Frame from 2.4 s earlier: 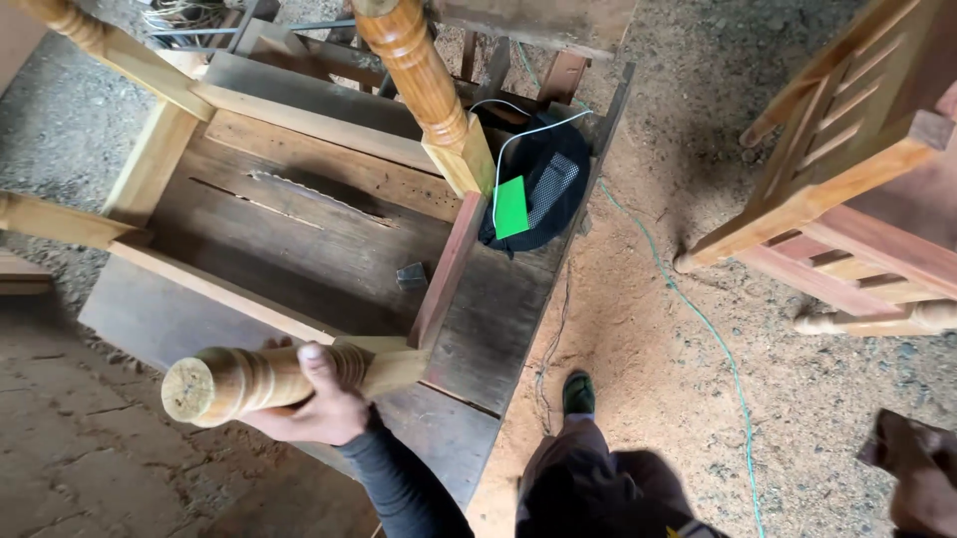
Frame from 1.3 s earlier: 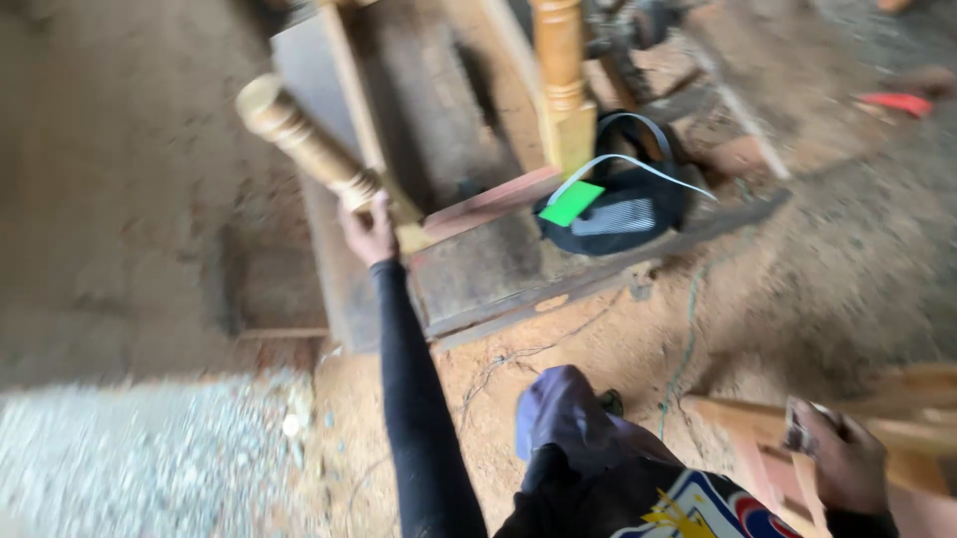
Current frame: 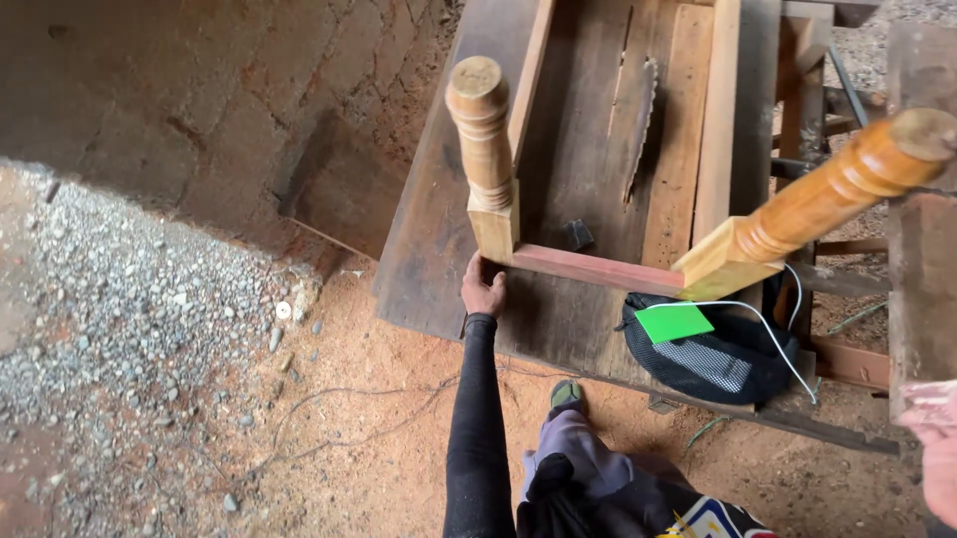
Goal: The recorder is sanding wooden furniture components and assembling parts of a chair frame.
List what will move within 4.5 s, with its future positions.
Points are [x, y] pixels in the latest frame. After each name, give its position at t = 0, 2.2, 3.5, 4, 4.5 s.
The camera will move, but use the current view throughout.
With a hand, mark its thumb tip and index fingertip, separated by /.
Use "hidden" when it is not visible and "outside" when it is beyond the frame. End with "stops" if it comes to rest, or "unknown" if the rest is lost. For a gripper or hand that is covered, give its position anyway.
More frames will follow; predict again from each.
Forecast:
folded reddish sandpaper with white backing: [930, 409] [837, 66] [871, 96] [881, 98] [883, 96]
left hand: [501, 272]/[481, 245] [447, 223]/[471, 224] [501, 133]/[480, 110] [480, 48]/[447, 58] [448, 59]/[482, 73]
right hand: [809, 415]/[799, 413] [861, 102]/[830, 111] [879, 93]/[890, 98] [887, 89]/[894, 98] [891, 87]/[899, 101]

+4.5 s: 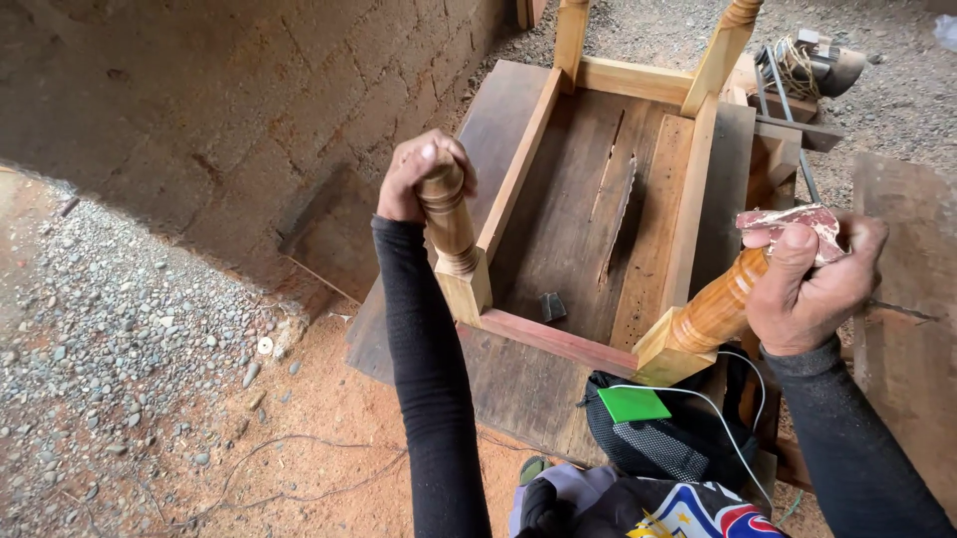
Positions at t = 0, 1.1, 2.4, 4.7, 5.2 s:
folded reddish sandpaper with white backing: [792, 230] [819, 349] [424, 321] [511, 369] [508, 373]
left hand: [427, 151]/[459, 164] [701, 375]/[703, 346] [444, 297]/[447, 280] [511, 351]/[475, 344] [494, 295]/[442, 279]
right hand: [795, 224]/[808, 236] [840, 351]/[838, 344] [733, 410]/[744, 378] unknown

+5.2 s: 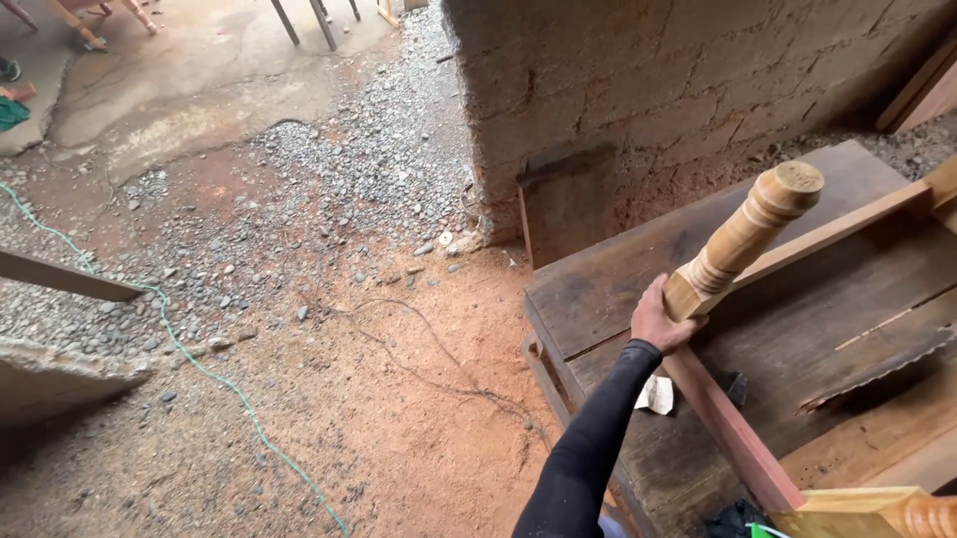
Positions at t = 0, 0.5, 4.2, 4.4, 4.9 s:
left hand: [703, 319]/[664, 275] [692, 332]/[665, 296] [750, 313]/[712, 254] [805, 257]/[762, 195] [826, 260]/[825, 227]

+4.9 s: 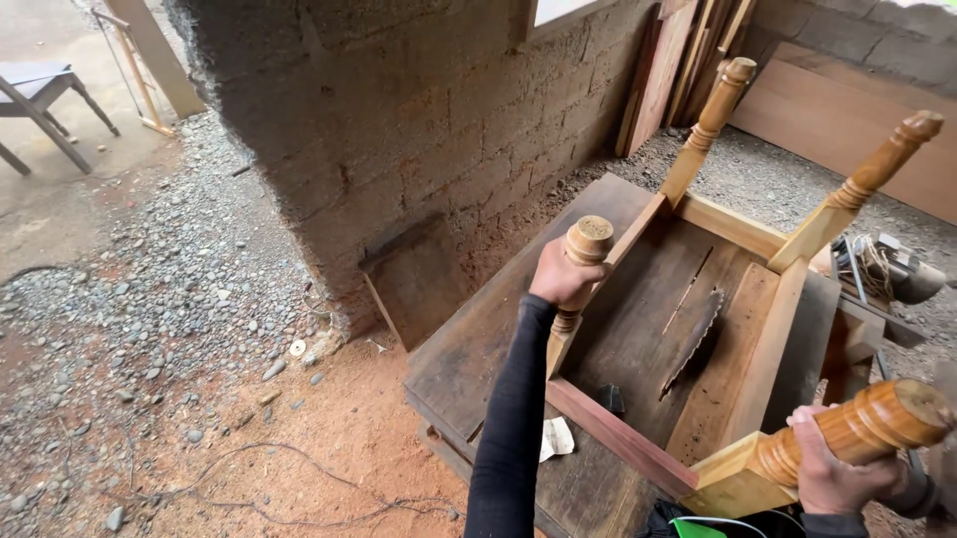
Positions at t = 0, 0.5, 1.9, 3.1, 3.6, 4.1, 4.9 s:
folded reddish sandpaper with white backing: [556, 438] [556, 438] [764, 384] [810, 408] [842, 404] [813, 430] outside
left hand: [618, 278]/[608, 252] [571, 342]/[543, 314] [741, 406]/[746, 381] [794, 415]/[810, 411] [827, 434]/[833, 407] [805, 440]/[803, 419] [929, 420]/[926, 427]
right hand: [803, 419]/[822, 419] [794, 417]/[812, 418] [908, 432]/[898, 385] [856, 455]/[851, 409] [811, 469]/[806, 439] [905, 497]/[893, 461] [896, 434]/[925, 403]

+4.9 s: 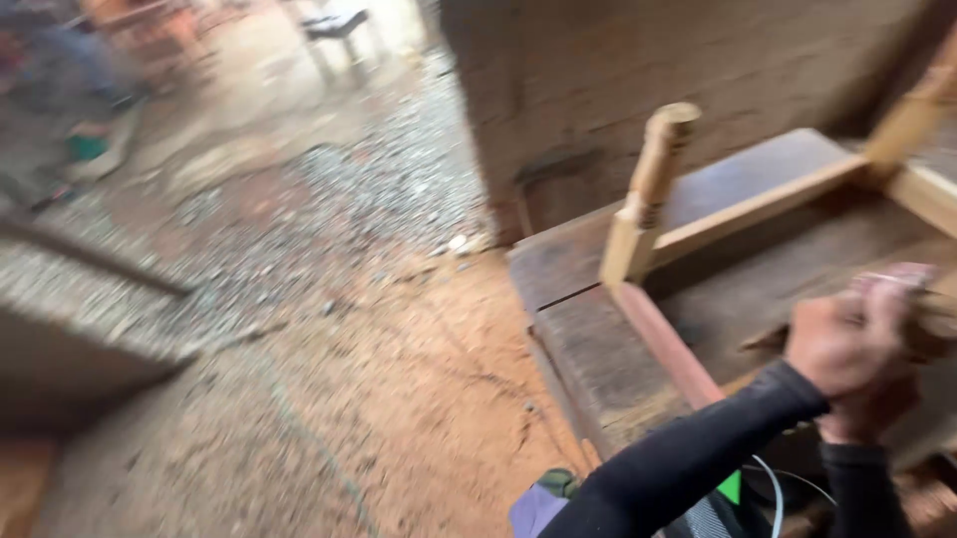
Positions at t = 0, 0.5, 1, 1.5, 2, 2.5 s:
folded reddish sandpaper with white backing: [897, 284] [817, 310] [745, 333] [794, 339] [720, 325] [888, 270]
left hand: [892, 313]/[901, 331] [841, 396]/[827, 388] [758, 351]/[765, 355] [790, 358]/[803, 372] [708, 320]/[728, 313] [890, 288]/[902, 305]

